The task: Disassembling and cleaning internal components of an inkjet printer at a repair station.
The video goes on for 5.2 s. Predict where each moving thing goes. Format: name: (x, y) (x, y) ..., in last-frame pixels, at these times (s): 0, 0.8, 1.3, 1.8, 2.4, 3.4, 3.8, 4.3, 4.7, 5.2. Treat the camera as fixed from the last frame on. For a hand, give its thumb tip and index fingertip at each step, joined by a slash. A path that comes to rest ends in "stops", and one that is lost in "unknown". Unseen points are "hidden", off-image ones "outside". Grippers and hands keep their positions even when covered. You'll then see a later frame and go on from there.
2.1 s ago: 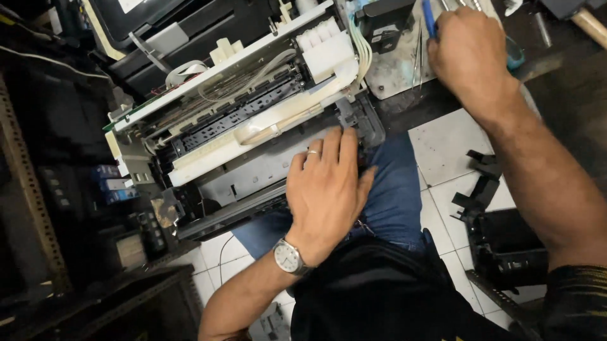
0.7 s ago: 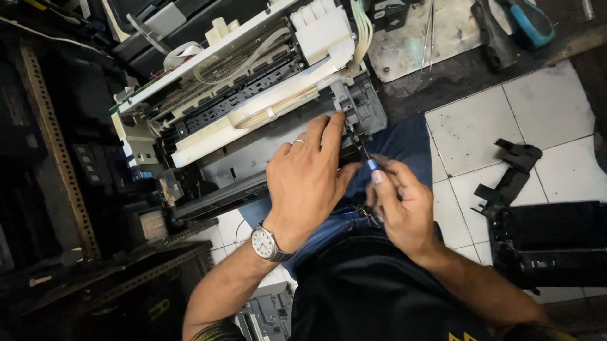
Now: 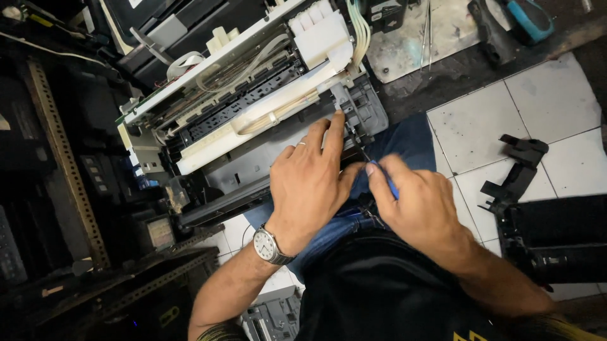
small blue screwdriver: (381, 174) (370, 173) (366, 164) (372, 174) (411, 153) (412, 154) (383, 159) (359, 163) (330, 174) (325, 174)
long dark grey printer front panel: (261, 189) (262, 190) (263, 192) (263, 189) (269, 189) (280, 188) (385, 151) (269, 192) (256, 195) (250, 196)
left hand: (362, 162)/(338, 111) (360, 155)/(340, 114) (354, 159)/(341, 116) (355, 146)/(340, 111) (339, 143)/(341, 107) (271, 188)/(279, 162) (184, 247)/(174, 216) (196, 239)/(185, 223) (205, 234)/(186, 223) (194, 232)/(181, 224)
right hand: (372, 172)/(384, 178) (369, 183)/(374, 198) (363, 172)/(364, 185) (371, 183)/(372, 202) (364, 148)/(396, 153) (348, 165)/(393, 164) (458, 136)/(431, 125) (332, 172)/(320, 153) (311, 183)/(300, 162) (306, 182)/(296, 162)

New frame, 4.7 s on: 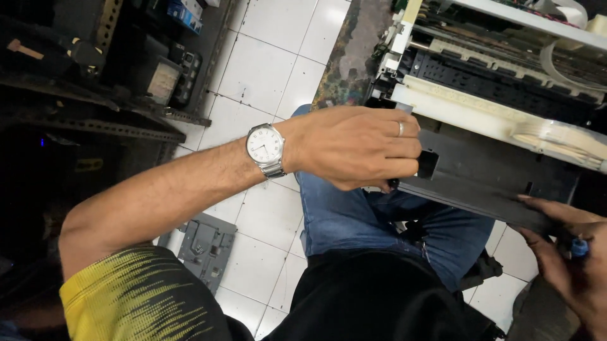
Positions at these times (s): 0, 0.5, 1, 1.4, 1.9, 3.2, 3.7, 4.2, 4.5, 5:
small blue screwdriver: (579, 247) (584, 247) (573, 243) (554, 238) (565, 223) (465, 184) (461, 182) (589, 241) outside outside
long dark grey printer front panel: (488, 202) (492, 202) (491, 197) (493, 194) (500, 197) (504, 199) (508, 199) (511, 202) (514, 204) (487, 182)
left hand: (391, 189)/(397, 166) (399, 183)/(413, 169) (400, 180)/(414, 163) (402, 184)/(419, 164) (401, 194)/(434, 143) (398, 189)/(413, 157) (405, 183)/(443, 140) (404, 193)/(372, 150) (411, 170)/(385, 127) (471, 192)/(461, 180)
right hand: (521, 227)/(522, 199) (524, 225)/(528, 199) (517, 221)/(523, 192) (528, 233)/(532, 192) (505, 235)/(547, 185) (453, 195)/(471, 173) (459, 194)/(465, 171) unknown

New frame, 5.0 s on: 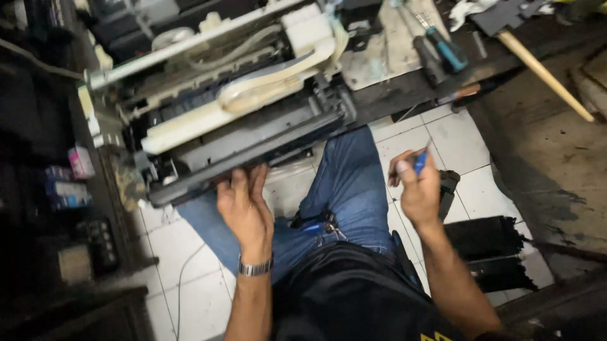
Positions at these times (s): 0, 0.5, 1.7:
small blue screwdriver: (421, 160) (415, 113) outside
long dark grey printer front panel: (251, 159) (245, 161) (240, 134)
left hand: (237, 176)/(235, 172) (226, 170)/(237, 158) (202, 168)/(203, 148)
right hand: (403, 159)/(398, 165) (404, 111)/(414, 105) (355, 61)/(346, 42)

